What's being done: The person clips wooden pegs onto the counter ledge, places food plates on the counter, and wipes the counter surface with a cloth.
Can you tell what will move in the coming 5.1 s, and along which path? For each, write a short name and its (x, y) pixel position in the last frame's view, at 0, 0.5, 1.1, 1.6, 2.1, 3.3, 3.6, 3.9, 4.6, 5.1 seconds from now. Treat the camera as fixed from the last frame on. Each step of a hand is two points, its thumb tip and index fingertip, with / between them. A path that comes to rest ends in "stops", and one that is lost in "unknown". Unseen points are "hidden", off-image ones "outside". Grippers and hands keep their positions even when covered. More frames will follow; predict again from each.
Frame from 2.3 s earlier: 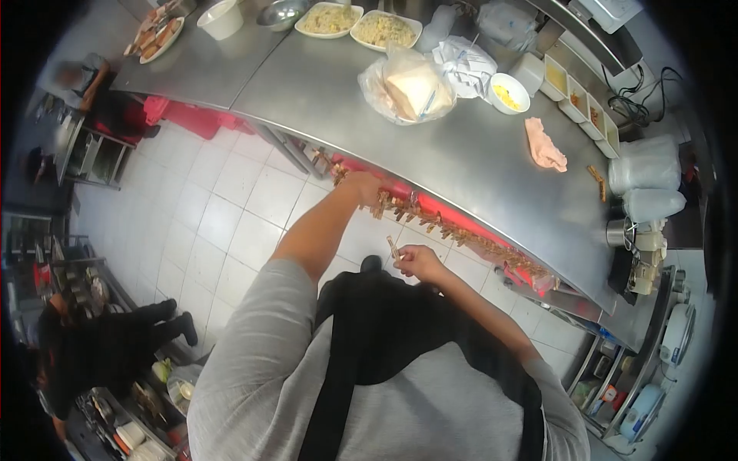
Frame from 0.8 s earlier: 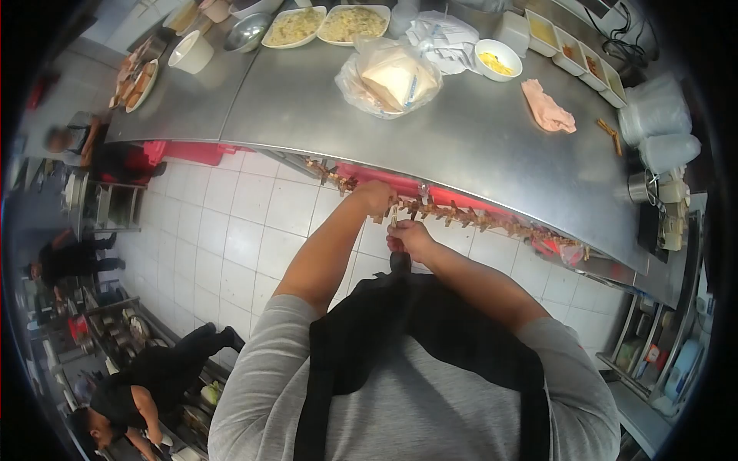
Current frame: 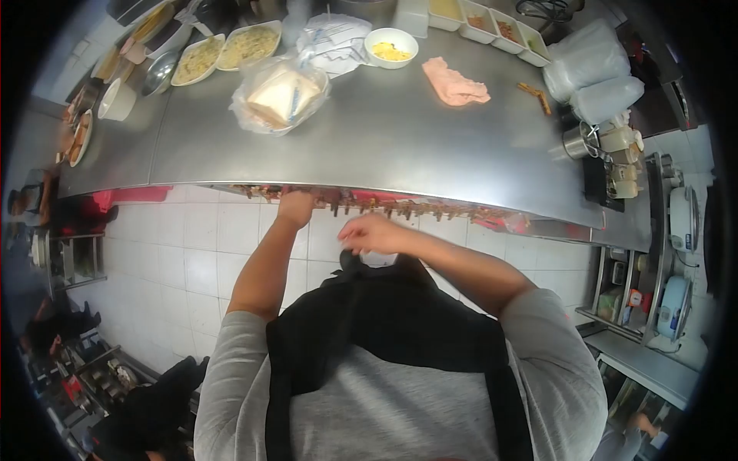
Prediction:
wooden peg: (527, 89) (521, 83) (472, 138) (321, 231) (303, 231) hidden hidden hidden hidden hidden
wooden peg: (544, 104) (544, 104) (544, 104) (544, 104) (544, 104) (529, 99) (491, 116) (461, 138) (298, 220) (279, 212)
string of wooden pegs: (375, 206) (362, 209) (379, 204) (375, 202) (373, 201) (364, 195) (376, 192) (372, 195) (382, 195) (361, 192)
left hand: (314, 207)/(318, 198) (309, 197)/(312, 188) (302, 209)/(304, 209) (302, 218)/(305, 211) (298, 220)/(306, 206) (304, 202)/(311, 186) (277, 195)/(279, 185) (272, 205)/(276, 190) (264, 207)/(268, 199) (261, 207)/(268, 201)
right hand: (347, 244)/(345, 242) (527, 95)/(521, 80) (482, 138)/(482, 128) (327, 246)/(330, 246) (301, 236)/(304, 237) (530, 103)/(531, 97) (495, 113)/(490, 101) (467, 144)/(465, 133) (304, 236)/(306, 230) (275, 220)/(278, 220)

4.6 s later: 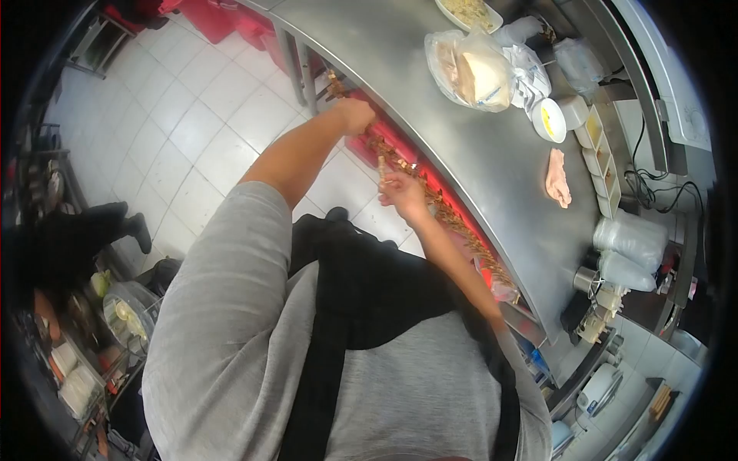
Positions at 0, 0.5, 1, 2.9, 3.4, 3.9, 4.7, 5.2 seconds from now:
pink cloth: (557, 179) (557, 179) (557, 179) (557, 179) (557, 179) (557, 179) (559, 179) (556, 256)
red-handled scissors: hidden hidden hidden (556, 338) (556, 338) (556, 338) (556, 343) (549, 360)
wooden peg: (382, 168) (364, 145) hidden hidden hidden hidden hidden hidden
string of wooden pegs: (424, 196) (410, 180) (427, 197) stops
left hand: (358, 130)/(365, 126) (357, 128)/(364, 128) (337, 104)/(341, 94) unknown
right hand: (379, 186)/(382, 181) (356, 149)/(356, 150) (417, 265)/(414, 249) unknown

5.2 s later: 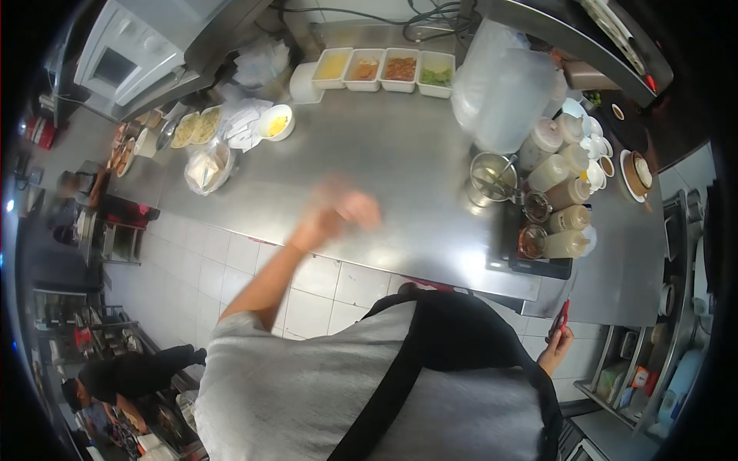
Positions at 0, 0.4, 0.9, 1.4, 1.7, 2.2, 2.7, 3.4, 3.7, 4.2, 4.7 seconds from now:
pink cloth: (352, 207) (355, 162) (438, 262) (232, 257) (526, 257) (640, 311) (658, 296) (582, 308) (608, 311) (610, 260) (654, 307)
red-handled scissors: (560, 319) (577, 333) (589, 308) (450, 227) stops
left hand: (339, 212)/(349, 193) (359, 186)/(361, 167) (413, 263)/(432, 257) (236, 262)/(238, 257) (466, 318)/(490, 283) (434, 240)/(420, 223) (441, 235)/(424, 220) (447, 239)/(430, 221) (447, 241)/(431, 223) (597, 333)/(612, 319) (651, 252)/(659, 246)
right hand: (559, 332)/(560, 327) (569, 352)/(572, 347) (568, 346)/(576, 338) (458, 265)/(460, 249) (536, 283)/(529, 258) (629, 298)/(640, 297) (655, 284)/(658, 283) (591, 316)/(588, 317) (619, 319)/(619, 312) (604, 268)/(614, 251) (654, 292)/(659, 283)

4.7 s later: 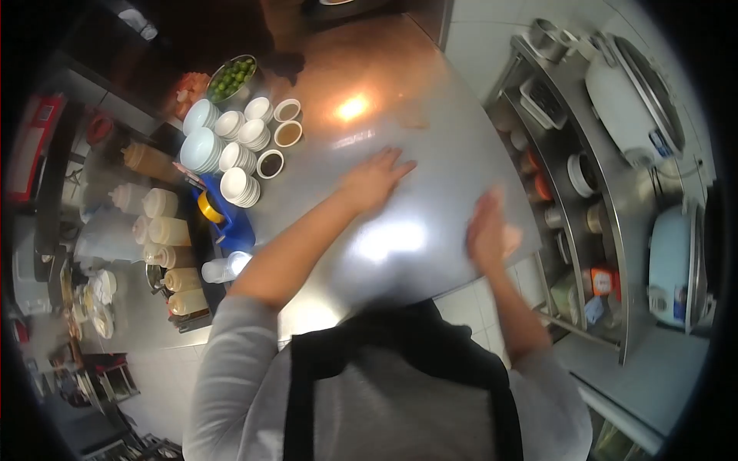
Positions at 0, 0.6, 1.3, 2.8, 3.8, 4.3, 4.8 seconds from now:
pink cloth: (503, 233) (333, 135) (483, 93) (293, 67) (509, 144) (305, 202) (321, 298)
wooden peg: (415, 124) (370, 120) (287, 219) (282, 216) (276, 226) (273, 292) (251, 327)
left hand: (394, 184)/(410, 164) (354, 130)/(358, 114) (286, 235)/(285, 221) (285, 232)/(284, 212) (284, 247)/(275, 227) (276, 324)/(265, 304) (251, 347)/(239, 333)
right hand: (478, 217)/(484, 198) (330, 143)/(324, 126) (461, 90)/(459, 81) (262, 70)/(258, 67) (487, 153)/(488, 140) (271, 242)/(259, 225) (305, 333)/(294, 326)

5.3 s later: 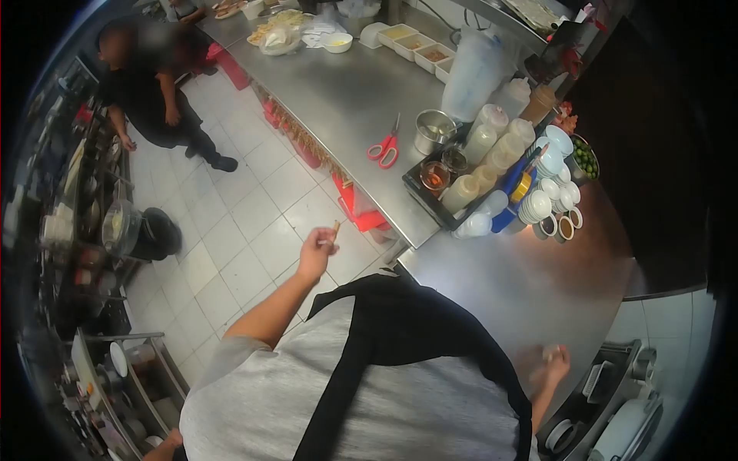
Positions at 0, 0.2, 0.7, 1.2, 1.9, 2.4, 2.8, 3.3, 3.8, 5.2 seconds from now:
pink cloth: (551, 357) (509, 281) (483, 266) stops
red-handled scissors: (386, 146) (386, 146) (386, 146) (386, 146) (393, 127) (398, 132) stops
wooden peg: (333, 230) (344, 189) (334, 187) (359, 173) (369, 210) (349, 179) (325, 114) (341, 118) (338, 117) (264, 141)
left hand: (335, 245)/(335, 233) (340, 201)/(336, 188) (320, 193)/(321, 173) (286, 181)/(291, 163) (372, 155)/(385, 135) (276, 176)/(278, 155) (275, 139)/(285, 118) (280, 120)/(288, 112) (294, 136)/(304, 137) (270, 129)/(278, 132)
right hand: (556, 351)/(557, 348) (544, 283)/(550, 273) (372, 212)/(371, 200) (363, 176)/(364, 170) (371, 218)/(374, 209) (357, 187)/(358, 177) (332, 124)/(336, 118) (343, 124)/(347, 122) (338, 124)/(342, 120) (261, 143)/(265, 146)

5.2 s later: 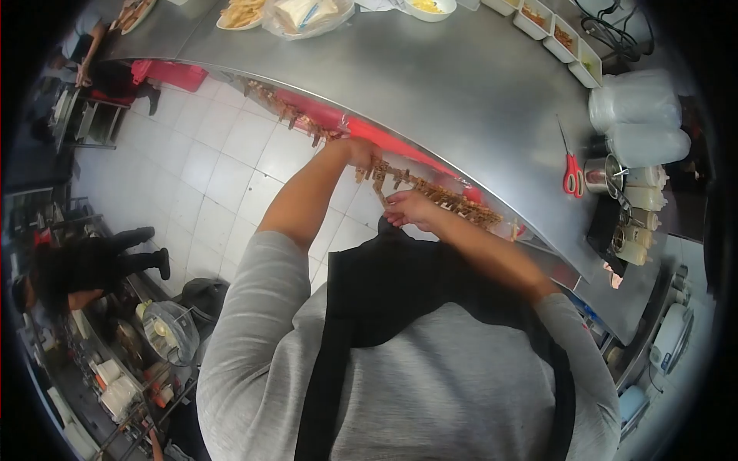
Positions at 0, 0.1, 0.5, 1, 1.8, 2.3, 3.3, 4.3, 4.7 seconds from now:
plate of french fries: (242, 13) (242, 13) (242, 13) (242, 13) (242, 13) (242, 13) (242, 13) (245, 7) (219, 45)
wooden peg: (383, 199) (375, 199) (370, 198) (369, 195) (358, 178) (407, 195) (489, 228) (515, 239) (528, 244)
string of wooden pegs: (381, 168) (378, 169) (375, 164) (379, 168) (375, 167) (389, 172) (395, 165) (376, 143) (376, 143)
left hand: (364, 167)/(375, 164) (361, 169)/(374, 166) (378, 157)/(369, 159) (364, 168)/(372, 161) (356, 164)/(366, 163) (359, 164)/(366, 163) (371, 159)/(373, 158) (245, 29)/(249, 25) (211, 83)/(214, 70)
right hand: (385, 208)/(384, 203) (380, 212)/(379, 208) (372, 213)/(372, 208) (371, 211)/(372, 206) (351, 189)/(353, 187) (406, 242)/(404, 234) (493, 231)/(488, 227) (509, 292)/(509, 293) (532, 253)/(534, 249)

